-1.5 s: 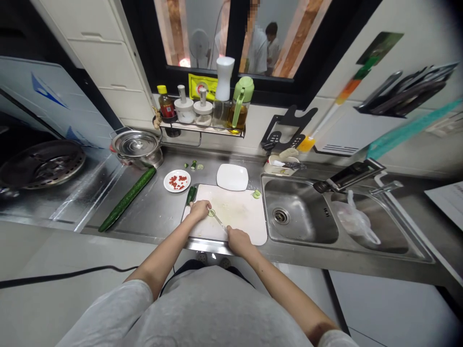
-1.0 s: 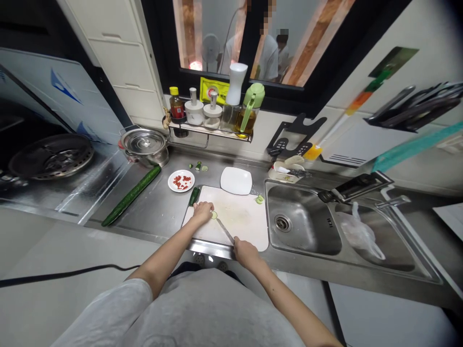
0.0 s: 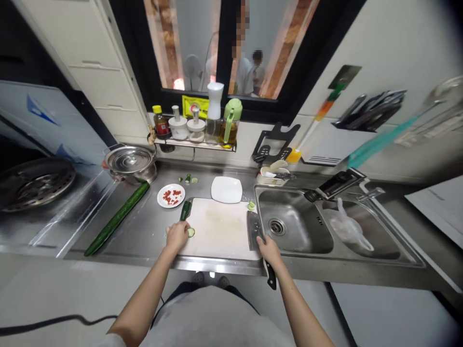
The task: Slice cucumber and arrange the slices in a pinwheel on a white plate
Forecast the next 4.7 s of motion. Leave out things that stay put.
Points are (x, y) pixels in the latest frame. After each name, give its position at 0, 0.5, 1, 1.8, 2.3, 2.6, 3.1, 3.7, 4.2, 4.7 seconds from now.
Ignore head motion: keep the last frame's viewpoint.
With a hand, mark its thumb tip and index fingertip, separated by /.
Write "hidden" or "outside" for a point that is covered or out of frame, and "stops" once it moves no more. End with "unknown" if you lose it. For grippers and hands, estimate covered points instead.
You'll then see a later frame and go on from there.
kitchen knife with black handle: (259, 246) (258, 239) (256, 234) stops
white square plate: (226, 190) (226, 190) (226, 190) (228, 189) (228, 196) (227, 215) (223, 227) stops
left hand: (185, 231)/(190, 230) (196, 229)/(198, 226) (200, 230)/(203, 227) (197, 232)/(200, 230) (196, 232)/(199, 229) (192, 233)/(194, 230) stops
right hand: (259, 237)/(260, 237) (260, 235)/(263, 236) (259, 230)/(263, 228) (237, 189)/(239, 193) (238, 194)/(242, 199) (238, 214)/(241, 221) (236, 226)/(238, 232) (239, 230)/(243, 227) (237, 226)/(237, 223) (233, 229)/(232, 227)

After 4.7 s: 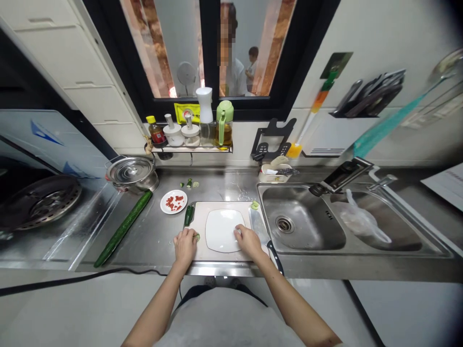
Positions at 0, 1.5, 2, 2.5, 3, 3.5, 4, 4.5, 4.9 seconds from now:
thin cucumber slice: hidden hidden (188, 229) (190, 226) (207, 219) (218, 216) (219, 216) (223, 217) (225, 215)
left hand: (195, 237)/(196, 237) (190, 233)/(194, 224) (186, 230)/(187, 223) (192, 228)/(188, 216) (205, 215)/(207, 216) (218, 216)/(213, 207) (219, 213)/(215, 203) (225, 217)/(222, 208) (222, 217)/(224, 208)
right hand: (237, 231)/(236, 229) (204, 234)/(202, 230) (197, 232)/(193, 232) (195, 226)/(192, 226) (212, 217)/(211, 218) (221, 219)/(221, 222) (223, 216)/(224, 220) (228, 220)/(227, 222) (227, 217)/(228, 219)

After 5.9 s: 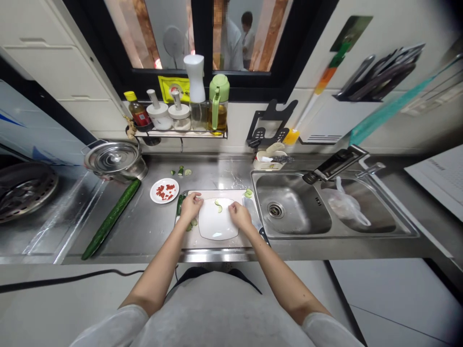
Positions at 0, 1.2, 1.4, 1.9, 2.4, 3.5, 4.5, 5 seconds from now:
thin cucumber slice: hidden (194, 222) (193, 219) (206, 220) (210, 215) (214, 213) (219, 207) (218, 207)
left hand: (202, 200)/(202, 196) (192, 222)/(191, 219) (194, 219)/(191, 218) (206, 220)/(203, 218) (206, 210)/(212, 219) (212, 213)/(208, 206) (214, 205)/(215, 202) (214, 206)/(215, 205)
right hand: (230, 207)/(230, 208) (231, 226)/(231, 230) (232, 226)/(232, 231) (210, 219)/(209, 217) (213, 214)/(213, 216) (219, 215)/(220, 217) (223, 201)/(222, 201) (223, 201)/(222, 201)

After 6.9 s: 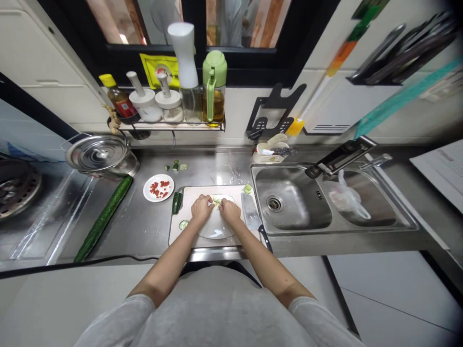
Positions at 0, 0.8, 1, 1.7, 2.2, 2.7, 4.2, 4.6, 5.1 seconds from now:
thin cucumber slice: hidden hidden hidden hidden hidden hidden (183, 225) (183, 222) (196, 221)
left hand: (213, 203)/(211, 202) (211, 204)/(212, 201) (211, 204)/(211, 202) (216, 200)/(214, 200) (200, 202)/(200, 202) (180, 222)/(179, 219) (183, 227)/(182, 225) (183, 221)/(183, 219) (194, 219)/(194, 209)
right hand: (221, 205)/(222, 204) (219, 200)/(220, 200) (219, 200)/(220, 200) (225, 201)/(225, 202) (224, 213)/(223, 210) (230, 221)/(228, 220) (231, 231)/(229, 230) (231, 227)/(229, 226) (199, 219)/(198, 219)

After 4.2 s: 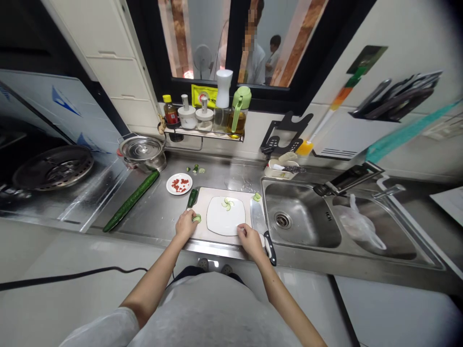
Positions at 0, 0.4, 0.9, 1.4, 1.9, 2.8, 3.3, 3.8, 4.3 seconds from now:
thin cucumber slice: (196, 218) (197, 214) (211, 208) (218, 200) (221, 200) (238, 217) stops
left hand: (196, 220)/(195, 217) (197, 213)/(197, 212) (211, 204)/(210, 199) (217, 199)/(216, 193) (221, 196)/(216, 187) (236, 214)/(239, 207) (237, 214)/(238, 212) stops
right hand: (239, 228)/(237, 228) (240, 223)/(237, 224) (215, 206)/(213, 208) (221, 203)/(220, 204) (223, 201)/(223, 205) (240, 216)/(242, 219) (242, 221)/(240, 217) stops

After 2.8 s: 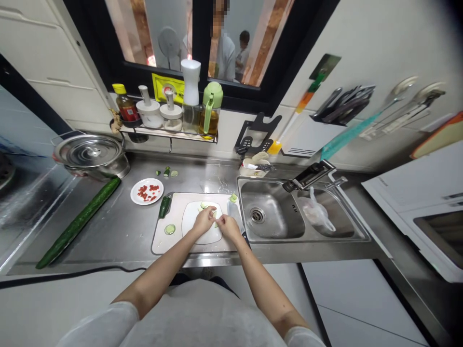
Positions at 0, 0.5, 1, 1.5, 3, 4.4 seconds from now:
left hand: (213, 218)/(216, 210) (214, 218)/(215, 216) (214, 218)/(214, 217) (213, 217)/(214, 215) (161, 225)/(161, 221) (171, 221)/(169, 220)
right hand: (218, 220)/(219, 223) (219, 225)/(218, 221) (218, 226)/(217, 221) (219, 227)/(216, 221) (229, 225)/(228, 221) (220, 224)/(219, 221)

